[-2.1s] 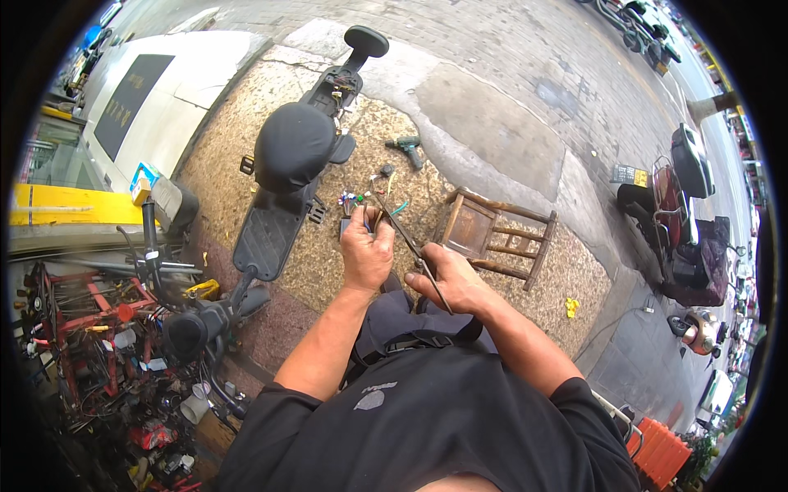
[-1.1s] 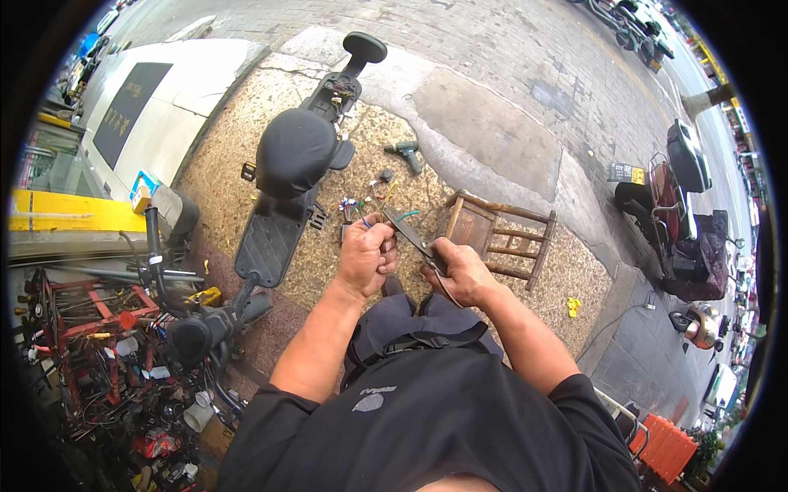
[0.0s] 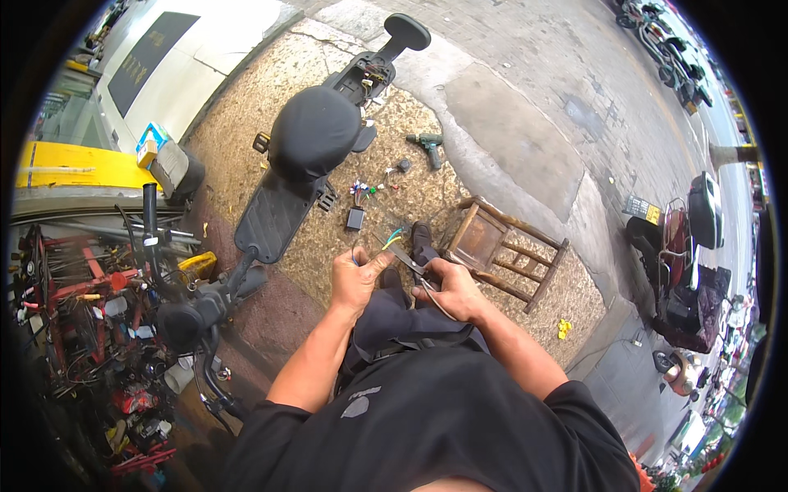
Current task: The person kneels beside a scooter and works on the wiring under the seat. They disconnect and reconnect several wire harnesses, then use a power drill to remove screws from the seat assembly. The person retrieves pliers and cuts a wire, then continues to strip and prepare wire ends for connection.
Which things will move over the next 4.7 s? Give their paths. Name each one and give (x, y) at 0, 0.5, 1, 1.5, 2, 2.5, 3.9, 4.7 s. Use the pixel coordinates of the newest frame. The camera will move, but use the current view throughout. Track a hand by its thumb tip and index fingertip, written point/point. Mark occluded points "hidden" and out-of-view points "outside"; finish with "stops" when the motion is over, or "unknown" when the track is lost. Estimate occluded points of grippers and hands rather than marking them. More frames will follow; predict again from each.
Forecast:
metal scissors: (416, 268) (411, 222) (413, 210) (405, 214) (419, 196) (403, 216) (409, 221) (409, 221)
white connector with short wires: (387, 245) (369, 242) (366, 229) (359, 230) (378, 204) (365, 214) (357, 193) (392, 191)
black controller box with colorful wire harness: (357, 210) (357, 210) (357, 210) (357, 210) (357, 210) (357, 210) (371, 185) (395, 182)
left hand: (391, 254)/(365, 273) (365, 251)/(369, 256) (362, 230)/(371, 233) (358, 230)/(364, 230) (378, 203)/(384, 201) (356, 209)/(355, 205) (364, 185)/(362, 180) (400, 184)/(399, 185)
right hand: (414, 291)/(426, 279) (414, 238)/(425, 234) (424, 224)/(437, 218) (414, 221)/(424, 214) (426, 203)/(435, 197) (414, 215)/(416, 212) (368, 174)/(368, 171) (405, 175)/(401, 173)

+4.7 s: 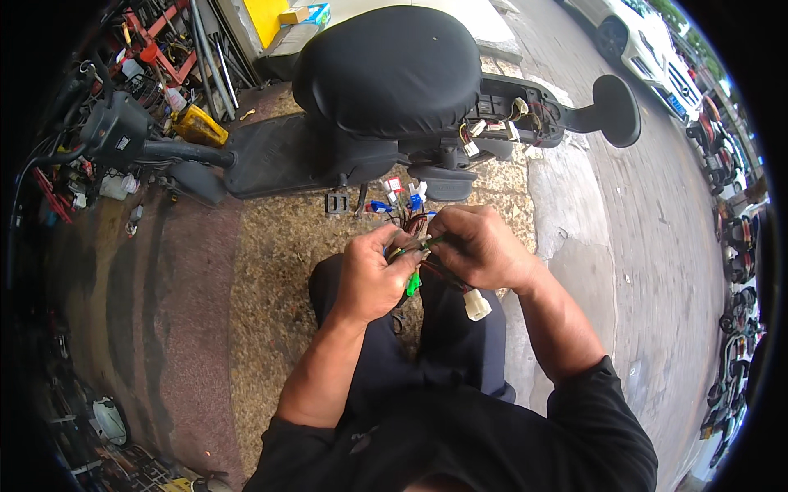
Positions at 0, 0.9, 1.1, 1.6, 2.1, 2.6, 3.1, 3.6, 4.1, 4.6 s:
white connector with short wires: (396, 250) hidden hidden hidden hidden hidden hidden hidden (490, 253) (524, 218)
black controller box with colorful wire harness: (416, 244) (475, 276) (479, 276) (483, 279) (490, 271) (479, 261) (482, 267) (487, 268) (502, 280) (502, 280)
left hand: (418, 254)/(417, 253) (495, 294)/(493, 295) (494, 295)/(493, 295) (496, 293)/(497, 290) (487, 284)/(488, 283) (474, 281)/(475, 277) (466, 278)/(469, 269) (472, 286)/(474, 273) (476, 237)/(473, 238) (496, 227)/(496, 222)
right hand: (441, 248)/(439, 237) (503, 298)/(506, 293) (506, 296)/(508, 293) (500, 294)/(502, 295) (502, 283)/(505, 282) (478, 283)/(478, 286) (507, 279)/(508, 282) (506, 278)/(508, 282) (531, 249)/(531, 244) (516, 239)/(510, 230)

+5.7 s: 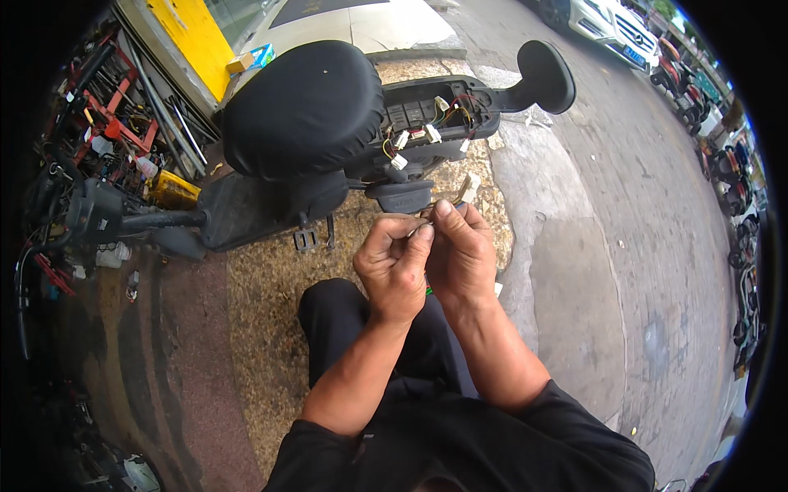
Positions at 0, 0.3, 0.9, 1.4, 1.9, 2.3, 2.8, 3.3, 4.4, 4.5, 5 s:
white connector with short wires: (467, 191) (479, 185) (488, 178) (475, 186) (478, 192) (481, 194) (493, 199) (478, 223) (460, 228) (457, 228) (447, 234)
black controller box with colorful wire harness: (430, 290) (430, 290) (430, 290) (430, 290) (430, 290) (430, 290) (442, 276) (440, 277) (438, 281) stops
left hand: (426, 229)/(422, 230) (433, 220)/(427, 224) (450, 219)/(449, 218) (438, 230)/(436, 241) (441, 241)/(435, 247) (438, 238)/(447, 248) (438, 278)/(431, 274) (438, 286)/(437, 285) stops
right hand: (441, 203)/(449, 221) (457, 202)/(443, 197) (471, 184)/(480, 208) (454, 210)/(459, 221) (453, 212)/(463, 231) (464, 216)/(460, 228) (474, 221)/(477, 237) (462, 245)/(466, 261) (447, 252)/(453, 264) (445, 255)/(451, 265) (439, 262)/(447, 271)

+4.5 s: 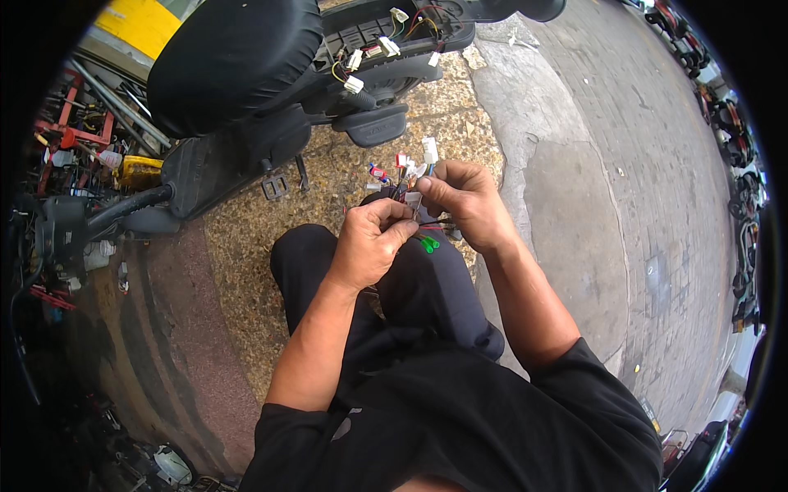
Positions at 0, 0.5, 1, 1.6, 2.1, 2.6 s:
white connector with short wires: (430, 151) (417, 160) (406, 161) (381, 161) (378, 166) (368, 165)
black controller box with colorful wire harness: (411, 216) (413, 221) (410, 220) (400, 217) stops
left hand: (414, 224)/(414, 220) (408, 225)/(408, 219) (404, 216)/(406, 218) (391, 209)/(394, 212) (390, 205)/(393, 211) (380, 196)/(388, 200)
right hand: (418, 185)/(427, 196) (411, 194)/(422, 203) (407, 194)/(415, 207) (402, 231)/(412, 220) stops

